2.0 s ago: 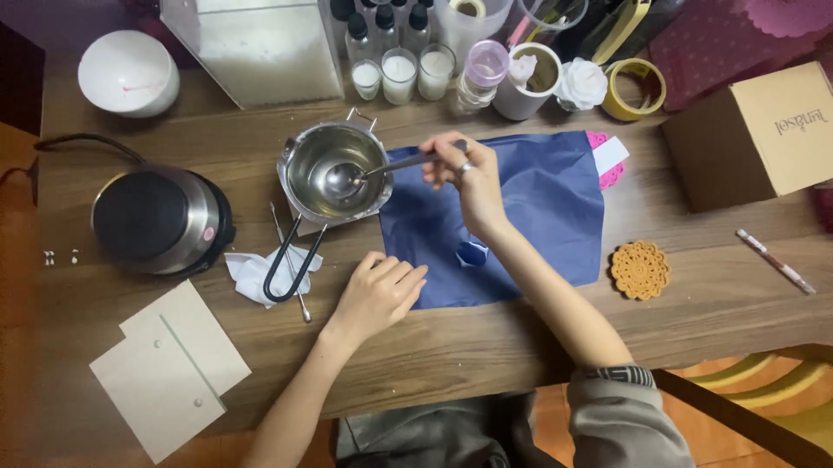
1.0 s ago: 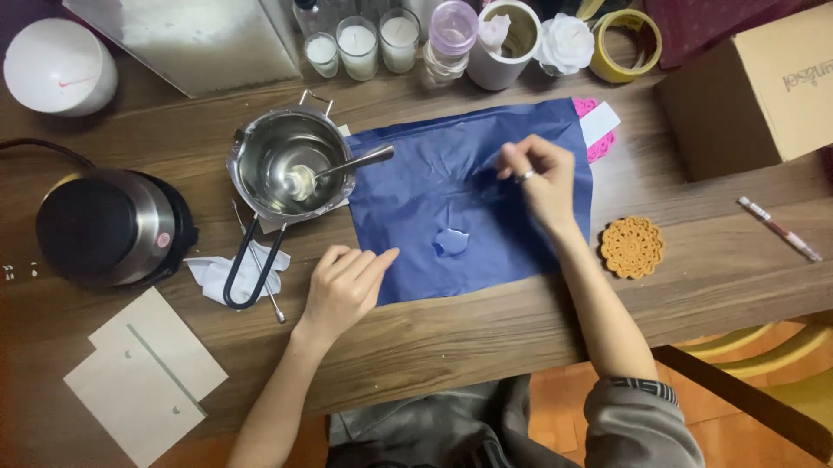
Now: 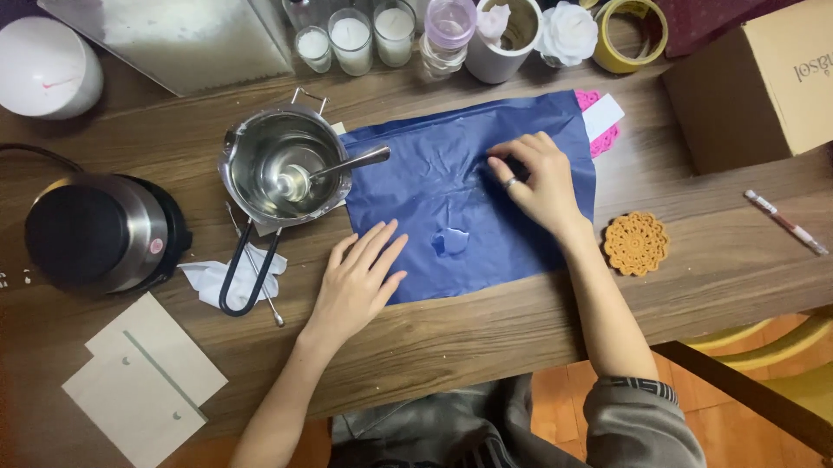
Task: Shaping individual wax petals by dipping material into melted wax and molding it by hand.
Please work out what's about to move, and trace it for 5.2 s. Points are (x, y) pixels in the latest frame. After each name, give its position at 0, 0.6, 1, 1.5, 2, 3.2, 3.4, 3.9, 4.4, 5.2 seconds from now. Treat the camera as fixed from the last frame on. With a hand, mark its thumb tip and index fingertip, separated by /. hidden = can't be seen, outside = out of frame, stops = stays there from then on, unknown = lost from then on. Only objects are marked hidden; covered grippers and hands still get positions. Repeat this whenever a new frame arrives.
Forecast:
flat white card box: (601, 117) (601, 117) (603, 113) (627, 121) (625, 137) (482, 320) (463, 297) (410, 247) (408, 248) (416, 255)
orange crochet coaster: (635, 243) (635, 243) (635, 243) (635, 243) (635, 243) (635, 243) (640, 244) (655, 190) (623, 152) (638, 117)
pink crochet coaster: (596, 124) (596, 124) (596, 124) (596, 124) (596, 124) (596, 124) (596, 124) (596, 124) (596, 124) (657, 90)
left hand: (404, 270)/(407, 238) (407, 276)/(409, 242) (411, 278)/(408, 240) (409, 278)/(412, 240) (409, 281)/(413, 242) (446, 333)/(443, 311) (446, 313)/(436, 301) (392, 275)/(402, 279) (391, 278)/(402, 282) (397, 284)/(405, 290)
right hand: (489, 159)/(491, 155) (603, 114)/(610, 106) (593, 111)/(616, 115) (642, 107)/(654, 111) (616, 135)/(650, 106) (582, 284)/(572, 258) (624, 253)/(653, 225) (654, 213)/(675, 187) (639, 155)/(652, 126) (659, 103)/(675, 104)

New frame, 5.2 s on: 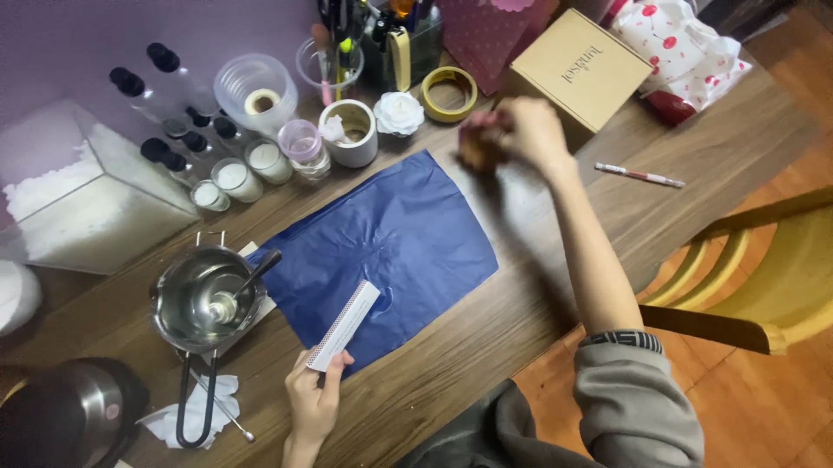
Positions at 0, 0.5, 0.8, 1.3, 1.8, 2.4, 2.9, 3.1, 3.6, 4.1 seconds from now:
flat white card box: (344, 325) (350, 328) (348, 335) (372, 341) (454, 66) (441, 89) stops
orange crochet coaster: (479, 147) (441, 82) (444, 89) stops
pink crochet coaster: (479, 125) (455, 72) (453, 89) stops
small pale wax flower with wick: (332, 129) (332, 129) (332, 129) (332, 129) (332, 129) (332, 129) (337, 123) (363, 112) (325, 317) (307, 329)
left hand: (338, 357)/(351, 359) (342, 358)/(356, 362) (340, 364)/(353, 370) (346, 368)/(342, 340) (343, 352)/(348, 338) (324, 347)/(338, 333) (329, 348)/(336, 336) (329, 349)/(337, 338) (332, 329)/(331, 299) (324, 327)/(296, 301)
right hand: (487, 133)/(499, 129) (452, 86)/(461, 82) (442, 111)/(455, 97) (389, 344)/(362, 331) (450, 81)/(463, 74) (384, 143)/(397, 151) (342, 138)/(353, 139) (349, 124)/(347, 109) (331, 334)/(346, 313) (366, 278)/(365, 274)

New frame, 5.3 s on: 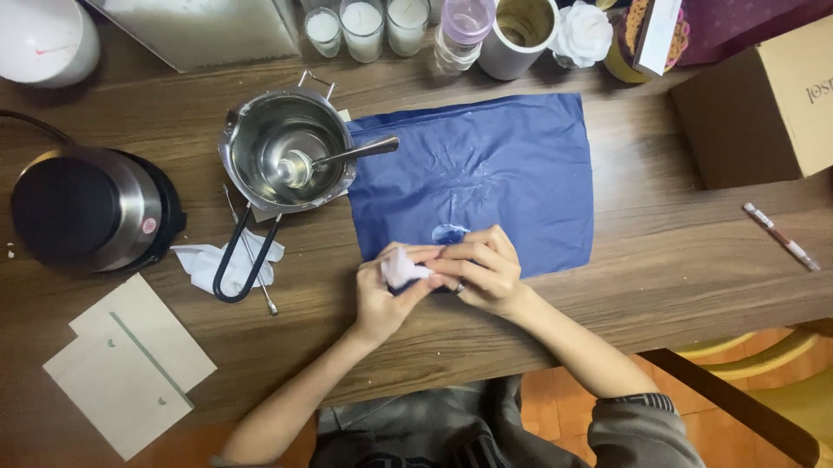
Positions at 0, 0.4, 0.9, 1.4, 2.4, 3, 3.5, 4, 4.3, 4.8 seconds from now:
small pale wax flower with wick: (401, 269) (387, 240) (379, 245) (365, 256) (356, 220) (357, 240) (371, 234) (380, 237) (371, 257) (313, 260)
left hand: (444, 278)/(437, 256) (412, 252)/(428, 254) (419, 263)/(420, 258) (385, 251)/(403, 246) (393, 248)/(402, 247) (393, 259)/(403, 253) (407, 250)/(407, 256) (399, 244)/(419, 230) (397, 259)/(404, 241) (347, 254)/(350, 240)
right hand: (438, 273)/(434, 267) (431, 267)/(429, 260) (426, 264)/(428, 260) (406, 265)/(408, 256) (415, 256)/(414, 253) (403, 273)/(404, 272) (408, 267)/(412, 240) (421, 254)/(418, 248) (412, 261)/(411, 252) (360, 249)/(360, 249)

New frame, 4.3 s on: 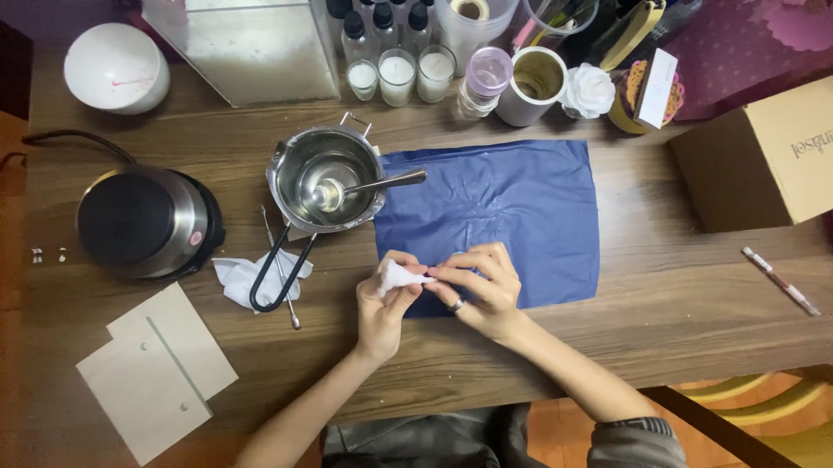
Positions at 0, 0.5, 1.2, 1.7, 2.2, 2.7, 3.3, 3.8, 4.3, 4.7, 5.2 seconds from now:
small pale wax flower with wick: (398, 276) (352, 273) (316, 263) (311, 257) (298, 258) (289, 262) (242, 267) (252, 266) (304, 257) (302, 270) (305, 271)
left hand: (419, 280)/(425, 265) (376, 273)/(378, 260) (344, 262)/(355, 252) (337, 252)/(347, 248) (335, 249)/(331, 240) (327, 250)/(323, 250) (266, 264)/(292, 258) (275, 263)/(286, 257) (333, 259)/(339, 256) (331, 267)/(338, 263) (335, 273)/(350, 268)
right hand: (433, 282)/(433, 274) (389, 268)/(389, 268) (365, 254)/(366, 266) (365, 250)/(363, 263) (346, 273)/(340, 266) (328, 283)/(332, 270) (322, 189)/(324, 191) (319, 201)/(324, 193) (331, 270)/(332, 265) (342, 270)/(337, 269) (338, 282)/(342, 290)

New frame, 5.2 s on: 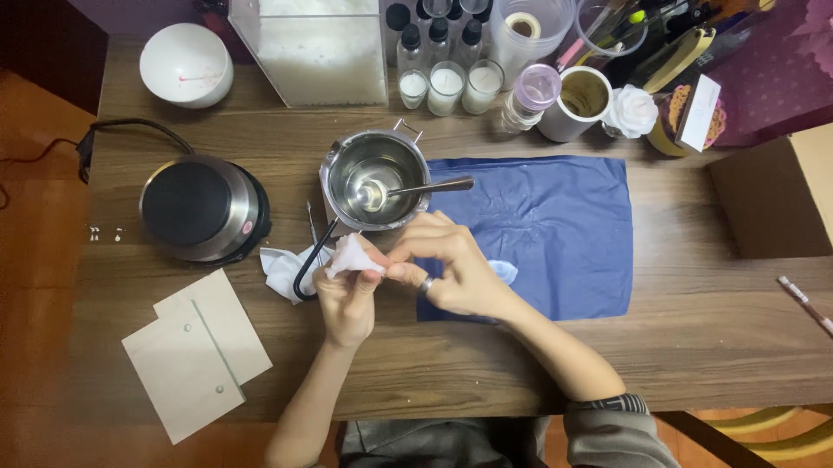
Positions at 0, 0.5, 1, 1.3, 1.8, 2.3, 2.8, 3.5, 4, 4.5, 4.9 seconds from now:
small pale wax flower with wick: (351, 257) (357, 261) (350, 264) (330, 255) (309, 229) (331, 228) (340, 242) (334, 244) (312, 232) stops
left hand: (377, 261)/(389, 259) (388, 261)/(382, 263) (382, 258)/(373, 260) (366, 247)/(363, 249) (322, 238)/(346, 221) (347, 239)/(367, 219) (373, 238)/(361, 241) (355, 242)/(366, 240) (330, 232)/(346, 226) (330, 231)/(348, 223) (333, 228)/(353, 222)
right hand: (384, 268)/(386, 277) (393, 269)/(398, 267) (392, 267)/(402, 271) (393, 259)/(398, 258) (366, 175)/(370, 165) (358, 249)/(361, 245) (376, 245)/(376, 242) (382, 243)/(378, 242) (375, 166)/(369, 162) (353, 251)/(357, 243) (355, 220)/(362, 228)

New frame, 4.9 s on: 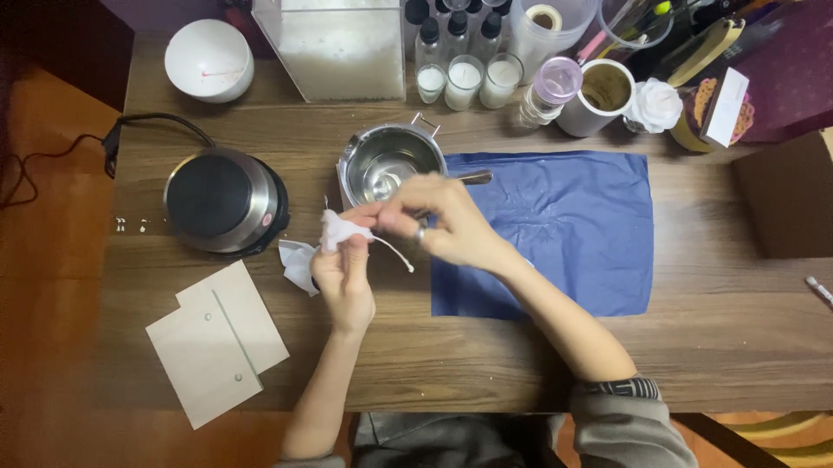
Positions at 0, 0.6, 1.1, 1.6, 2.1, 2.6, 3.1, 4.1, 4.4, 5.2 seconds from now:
small pale wax flower with wick: (341, 231) (323, 243) (313, 248) (309, 246) (319, 248) (452, 269) (471, 260) (480, 263) (447, 249) (470, 284)
left hand: (356, 229)/(374, 223) (344, 240)/(359, 226) (337, 247)/(349, 231) (332, 248)/(345, 232) (343, 246)/(353, 233) (447, 266)/(450, 274) (460, 264)/(460, 261) (492, 287)/(491, 265) (446, 262)/(435, 250) (464, 291)/(462, 289)
right hand: (378, 221)/(384, 229) (402, 214)/(420, 219) (381, 258)/(392, 266) (411, 247)/(413, 250) (455, 168)/(441, 165) (443, 302)/(441, 251) (504, 267)/(509, 223) (520, 296)/(528, 254) (501, 293)/(509, 252) (480, 313)/(480, 257)

